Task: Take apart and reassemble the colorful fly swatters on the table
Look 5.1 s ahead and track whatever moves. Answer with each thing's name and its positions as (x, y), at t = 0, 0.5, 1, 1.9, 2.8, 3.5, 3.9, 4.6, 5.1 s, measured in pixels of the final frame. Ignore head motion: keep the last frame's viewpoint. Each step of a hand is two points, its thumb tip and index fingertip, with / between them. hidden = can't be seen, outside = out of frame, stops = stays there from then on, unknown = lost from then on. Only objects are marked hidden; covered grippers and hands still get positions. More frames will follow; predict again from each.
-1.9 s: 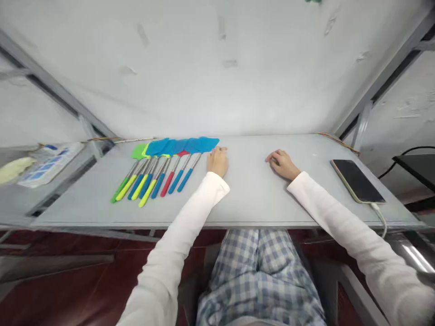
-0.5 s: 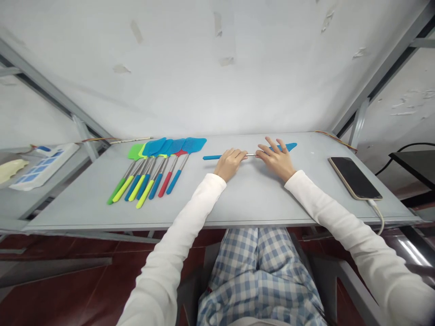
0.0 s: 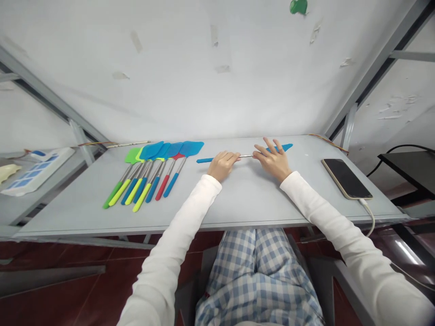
blue fly swatter: (245, 156) (244, 148) (258, 156) (256, 153) (248, 147) (252, 149) (242, 159) (244, 161) (247, 160)
left hand: (239, 158)/(239, 157) (214, 156)/(215, 154) (230, 162)/(229, 159) (229, 161)/(224, 162) (211, 156)/(207, 156) (220, 159)/(216, 158) (235, 163)/(232, 164) (245, 163)/(240, 163) (248, 163)/(242, 162)
right hand: (256, 156)/(253, 156) (278, 143)/(277, 145) (262, 155)/(263, 156) (267, 153)/(271, 153) (297, 138)/(296, 135) (291, 139)/(288, 142) (264, 153)/(260, 155) (253, 158)/(251, 159) (253, 159)/(251, 159)

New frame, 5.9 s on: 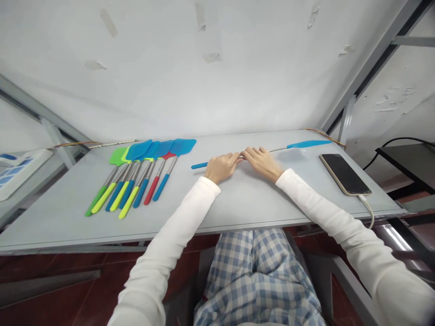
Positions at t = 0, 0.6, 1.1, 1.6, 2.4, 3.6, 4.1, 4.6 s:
blue fly swatter: (262, 153) (260, 146) (257, 141) (252, 141) (248, 154) (241, 156) (240, 155) (224, 131)
left hand: (240, 159)/(235, 159) (225, 156)/(221, 157) (196, 153)/(192, 156) (187, 149)/(186, 156) (232, 149)/(228, 159) (234, 151)/(228, 160) (236, 149)/(233, 157) (202, 128)/(218, 141)
right hand: (247, 157)/(245, 156) (266, 145)/(264, 148) (284, 135)/(281, 139) (284, 135)/(287, 138) (242, 155)/(246, 156) (251, 152)/(247, 156) (249, 154)/(245, 150) (246, 166)/(239, 163)

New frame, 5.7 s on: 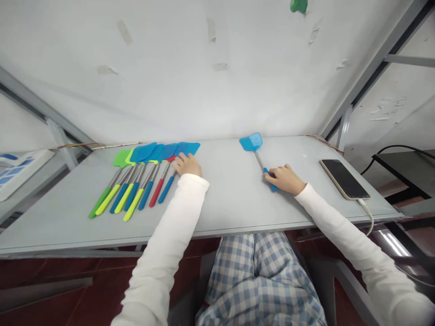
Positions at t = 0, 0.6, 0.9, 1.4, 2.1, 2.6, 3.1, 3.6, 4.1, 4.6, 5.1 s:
blue fly swatter: (259, 158) (288, 158) stops
blue fly swatter: (178, 167) (208, 154) (231, 159) (237, 161) (242, 146) (270, 151) (263, 149) (251, 148) (248, 145) (244, 156) (244, 163)
left hand: (192, 162)/(192, 156) (209, 160)/(213, 154) (232, 161)/(237, 157) (240, 164)/(241, 162) (220, 154)/(222, 156) (240, 161)/(237, 158) (225, 158)/(223, 158) (206, 156)/(203, 155) (207, 154)/(204, 156) (232, 161)/(228, 163) (247, 163)/(241, 165)
right hand: (266, 174)/(273, 181) (289, 173)/(296, 181) (297, 175)/(307, 180) (244, 164)/(241, 161) (268, 143)/(267, 145) (252, 155)/(254, 156) (265, 149)/(267, 151) (279, 144)/(279, 146) (292, 139)/(289, 141) (267, 153)/(264, 156) (253, 161)/(249, 161)

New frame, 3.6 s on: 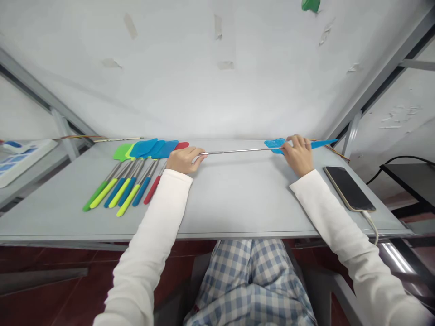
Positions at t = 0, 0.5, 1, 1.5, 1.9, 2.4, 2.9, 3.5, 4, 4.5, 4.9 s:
blue fly swatter: (290, 162) (290, 162) (290, 162) (290, 162) (290, 162) (289, 163) (297, 165) stops
blue fly swatter: (251, 150) (249, 147) (245, 158) (244, 165) (224, 149) (216, 152) (233, 159) (267, 162) (283, 162) (284, 162) (287, 162)
red fly swatter: (164, 167) (164, 167) (164, 167) (164, 167) (164, 167) (164, 167) (164, 167) (164, 167) (165, 166) (178, 166) (207, 155)
left hand: (205, 155)/(203, 155) (207, 153)/(204, 155) (232, 162)/(227, 164) (247, 165)/(241, 167) (226, 148)/(227, 152) (218, 144)/(223, 147) (236, 157)/(236, 155) (211, 157)/(215, 154) (172, 158)/(169, 155) (184, 161)/(181, 155) (213, 155)/(214, 148)
right hand: (282, 148)/(281, 149) (296, 143)/(293, 145) (268, 156)/(266, 160) (253, 164)/(249, 163) (287, 153)/(290, 147) (293, 167)/(293, 164) (250, 169)/(253, 170) (271, 170)/(274, 177) (287, 168)/(292, 171) (290, 170)/(295, 175) (291, 176)/(302, 172)

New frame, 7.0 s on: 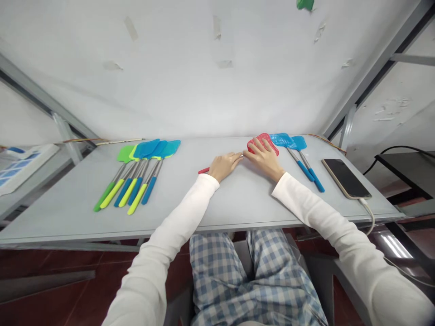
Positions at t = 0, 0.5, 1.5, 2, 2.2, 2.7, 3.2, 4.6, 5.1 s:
red fly swatter: (240, 156) (243, 152) (242, 154) (248, 146) (255, 142) (245, 146) (250, 144) (244, 152) (243, 155)
left hand: (242, 159)/(242, 155) (236, 157)/(236, 153) (240, 157)/(236, 158) (223, 153)/(220, 155) (216, 153)/(212, 154) (204, 149)/(200, 155) (209, 151)/(207, 151) (237, 157)/(234, 154) (243, 158)/(242, 155)
right hand: (250, 155)/(245, 153) (257, 149)/(254, 148) (253, 150)/(249, 151) (281, 137)/(277, 137) (293, 134)/(290, 135) (283, 141)/(280, 139) (289, 135)/(287, 138) (257, 148)/(255, 149) (251, 153)/(250, 154)

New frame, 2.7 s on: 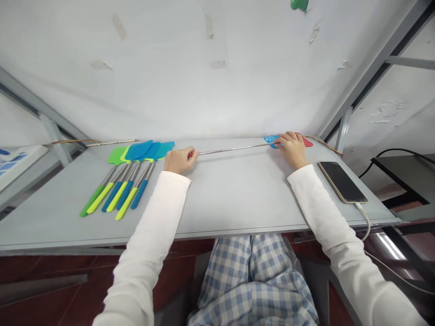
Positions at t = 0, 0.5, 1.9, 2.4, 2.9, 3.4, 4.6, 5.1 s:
red fly swatter: (239, 149) (244, 147) (237, 156) (237, 158) (236, 154) (233, 148) (238, 145) (230, 148)
left hand: (197, 152)/(193, 158) (202, 154)/(201, 154) (231, 160)/(229, 157) (237, 162)/(236, 158) (232, 157)/(229, 158) (215, 152)/(213, 155) (193, 151)/(189, 157) (187, 149)/(184, 159)
right hand: (278, 143)/(276, 142) (284, 138)/(283, 141) (252, 151)/(250, 152) (245, 156)/(245, 157) (247, 153)/(246, 152) (263, 143)/(262, 143) (283, 138)/(279, 143) (284, 141)/(285, 138)

